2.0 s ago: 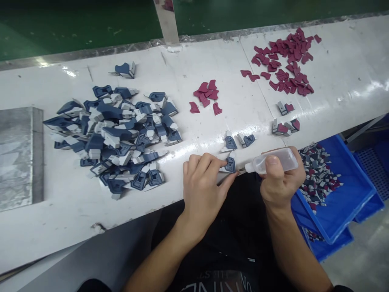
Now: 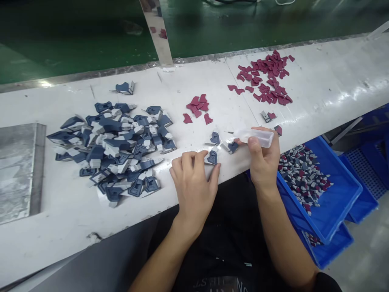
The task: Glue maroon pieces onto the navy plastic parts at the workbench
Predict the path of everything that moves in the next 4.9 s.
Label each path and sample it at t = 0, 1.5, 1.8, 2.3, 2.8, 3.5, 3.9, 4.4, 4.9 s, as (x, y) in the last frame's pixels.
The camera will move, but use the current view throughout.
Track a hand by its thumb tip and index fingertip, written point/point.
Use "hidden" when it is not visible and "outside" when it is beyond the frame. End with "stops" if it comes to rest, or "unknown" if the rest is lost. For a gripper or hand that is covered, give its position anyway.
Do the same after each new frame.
clear glue bottle: (255, 137) (249, 140) (262, 153) (258, 162) (254, 163) (259, 165) (255, 159) (253, 161) (255, 132)
navy and grey plastic part: (232, 147) (224, 166) (224, 165) (225, 170) (224, 171) (224, 171) stops
left hand: (216, 164)/(206, 154) (224, 175)/(220, 165) (229, 172)/(217, 166) (223, 174)/(219, 171) stops
right hand: (249, 137)/(252, 132) (249, 137)/(247, 137) (261, 146)/(256, 157) (255, 157)/(252, 162) (249, 158)/(250, 165) (255, 159)/(259, 171) (251, 152)/(255, 163) (248, 156)/(253, 166) (249, 138)/(261, 126)

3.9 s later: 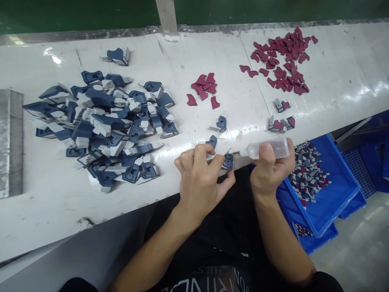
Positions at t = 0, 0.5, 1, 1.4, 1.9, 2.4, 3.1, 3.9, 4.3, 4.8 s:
clear glue bottle: (267, 149) (263, 152) (271, 119) (233, 93) (231, 97) stops
maroon plastic piece: hidden hidden hidden hidden hidden hidden (240, 157) (230, 162) (227, 161) (225, 158)
small bunch of maroon pieces: (289, 83) (289, 83) (289, 83) (289, 83) (284, 77) (255, 114) (250, 114) stops
right hand: (263, 141)/(266, 154) (259, 146)/(262, 158) (263, 125)/(278, 113) (225, 100)/(233, 83) (280, 74)/(276, 66) (257, 125)/(236, 111) (238, 168)/(236, 158) (228, 153)/(233, 158) (225, 152)/(233, 160) (224, 152)/(230, 161)

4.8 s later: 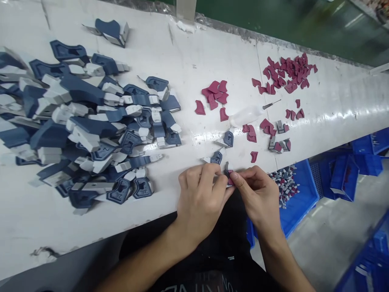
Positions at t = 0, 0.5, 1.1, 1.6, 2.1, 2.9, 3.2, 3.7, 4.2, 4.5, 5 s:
navy and grey plastic part: (227, 174) (227, 174) (231, 170) (231, 170) (230, 171) (229, 171) (230, 169) (231, 172) (232, 169) (244, 161) (244, 161)
maroon plastic piece: (230, 178) (230, 175) (232, 172) (233, 170) (232, 177) (231, 177) (232, 174) (234, 171) (233, 170) (247, 161) (247, 161)
maroon plastic piece: (254, 157) (254, 157) (254, 157) (254, 157) (254, 157) (254, 157) (254, 157) (254, 157) (254, 157) (247, 168) (249, 184)
left hand: (230, 180)/(222, 183) (227, 178)/(222, 185) (227, 180)/(226, 181) (227, 180)/(227, 180) (228, 179)/(225, 180) (227, 178)/(232, 184) (226, 178)/(227, 176) (230, 179)/(224, 174) (232, 176)/(225, 167) (218, 175)/(220, 156) (230, 173)/(231, 169)
right hand: (230, 172)/(234, 181) (229, 178)/(236, 183) (226, 175)/(238, 178) (227, 172)/(239, 177) (227, 167)/(239, 177) (224, 167)/(238, 177) (225, 166)/(239, 177) (230, 174)/(239, 182) (260, 169)/(257, 154) (245, 182)/(247, 165) (252, 183)/(247, 181)

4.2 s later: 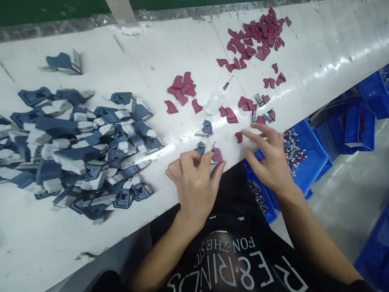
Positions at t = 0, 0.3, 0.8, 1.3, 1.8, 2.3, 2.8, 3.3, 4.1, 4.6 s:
navy and grey plastic part: (201, 148) (198, 151) (200, 151) (200, 158) (210, 166) (210, 165) (210, 166) (221, 170) (230, 178) (229, 174)
navy and grey plastic part: (216, 155) (225, 145) stops
maroon plastic piece: (218, 156) (227, 144) stops
maroon plastic piece: (239, 136) (235, 149) (237, 164) (219, 167) (215, 166) (211, 166) (211, 165) (220, 171) (228, 183) (230, 174)
left hand: (220, 162)/(211, 155) (205, 164)/(199, 147) (217, 159)/(216, 156) (205, 163)/(199, 157) (216, 168)/(207, 172) (214, 167)/(206, 173) (211, 166)/(207, 174) (223, 176)/(218, 173) (235, 191)/(230, 176) (229, 184)/(228, 175)
right hand: (245, 148)/(239, 134) (236, 163)/(233, 148) (238, 163)/(234, 162) (219, 164)/(218, 161) (213, 162)/(214, 160) (211, 165)/(214, 165) (213, 166)/(223, 175) (215, 170)/(226, 184) (225, 168)/(233, 188) (219, 177)/(235, 190)

